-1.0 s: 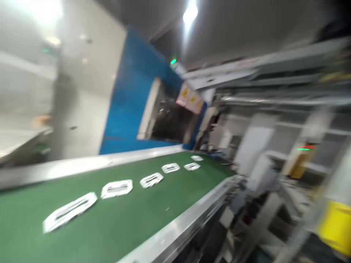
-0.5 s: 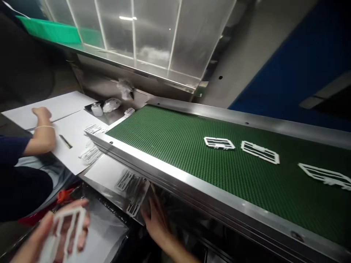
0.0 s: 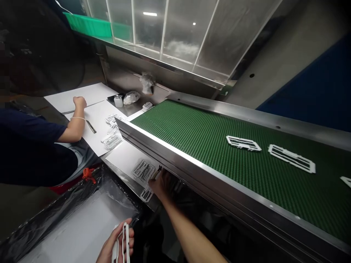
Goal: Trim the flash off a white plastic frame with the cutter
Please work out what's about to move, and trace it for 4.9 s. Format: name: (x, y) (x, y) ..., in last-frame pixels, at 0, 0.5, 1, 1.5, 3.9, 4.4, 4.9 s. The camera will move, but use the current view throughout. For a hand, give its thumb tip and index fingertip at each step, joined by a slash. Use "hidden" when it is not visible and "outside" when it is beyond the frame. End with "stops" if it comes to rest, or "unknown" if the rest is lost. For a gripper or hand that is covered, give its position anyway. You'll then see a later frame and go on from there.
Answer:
cutter with beige handles: (157, 174) (158, 186) (166, 218) (185, 237) outside outside outside
white plastic frame: hidden (143, 215) (158, 246) (155, 256) hidden outside outside
right hand: (153, 178)/(159, 173) (155, 194)/(164, 179) (164, 244)/(174, 206) outside/(176, 235) outside outside outside

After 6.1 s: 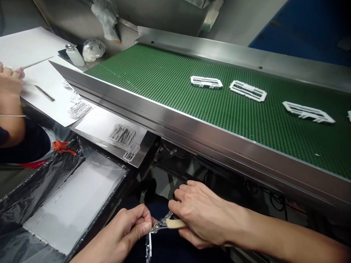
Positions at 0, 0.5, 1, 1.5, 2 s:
cutter with beige handles: (169, 222) (175, 204) (169, 208) (170, 204) (159, 214)
white plastic frame: (149, 247) (142, 231) (142, 230) (140, 229) (140, 197)
left hand: (154, 218)/(144, 234) (144, 210)/(152, 201) (138, 196)/(160, 205) (137, 192)/(156, 197) (136, 185)/(138, 182)
right hand: (182, 229)/(181, 218) (180, 209)/(180, 207) (181, 217)/(175, 206) (176, 206)/(180, 208) (158, 222)/(160, 208)

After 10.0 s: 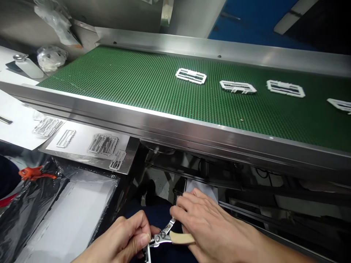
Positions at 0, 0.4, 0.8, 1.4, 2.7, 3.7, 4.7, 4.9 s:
cutter with beige handles: (171, 235) (170, 235) (172, 234) (172, 231) (174, 215) (176, 207) (163, 217) (162, 217)
white plastic frame: (148, 253) (150, 255) (152, 254) (151, 252) (148, 230) (146, 226) (142, 201) (142, 201)
left hand: (156, 230)/(146, 247) (157, 230)/(148, 248) (158, 230)/(146, 245) (157, 225)/(144, 241) (146, 199)/(162, 209) (141, 197)/(152, 193) (140, 189)/(139, 189) (138, 190)/(137, 190)
right hand: (189, 239)/(175, 222) (191, 236)/(181, 227) (192, 238)/(177, 223) (184, 231)/(187, 228) (182, 218)/(181, 216) (176, 209)/(179, 209) (160, 222)/(165, 211) (161, 221)/(165, 213)

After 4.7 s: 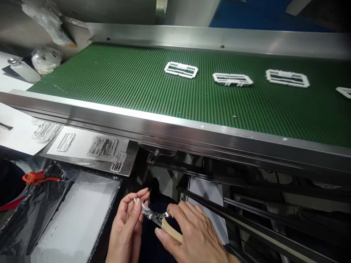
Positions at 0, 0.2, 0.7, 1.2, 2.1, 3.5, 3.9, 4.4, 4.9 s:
cutter with beige handles: (164, 224) (164, 224) (163, 223) (162, 222) (161, 219) (176, 218) (185, 219) (184, 222) (184, 218)
white plastic frame: (142, 208) (142, 208) (141, 208) (141, 207) (141, 205) (152, 215) (160, 210) (160, 212) (160, 214)
left hand: (139, 197)/(138, 195) (137, 197)/(137, 196) (136, 197)/(137, 196) (135, 197)/(137, 196) (136, 195)/(137, 194) (134, 196)/(146, 184) (148, 201)/(148, 206) (148, 207)/(147, 203) (148, 207)/(146, 215)
right hand: (162, 229)/(166, 217) (162, 228)/(167, 219) (161, 230)/(164, 218) (161, 229)/(165, 220) (159, 225)/(166, 223) (164, 226)/(168, 223) (170, 219)/(174, 220) (169, 223)/(175, 225) (168, 222)/(175, 225)

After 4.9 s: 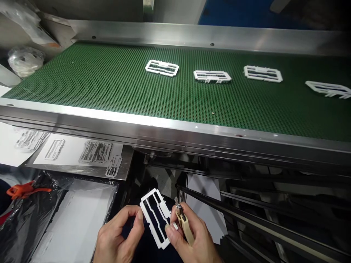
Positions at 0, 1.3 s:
cutter with beige handles: (183, 221) (174, 212)
white plastic frame: (158, 218) (162, 232)
left hand: (145, 213)/(144, 222) (155, 221)/(152, 196)
right hand: (167, 227)/(174, 228) (167, 241)/(167, 234)

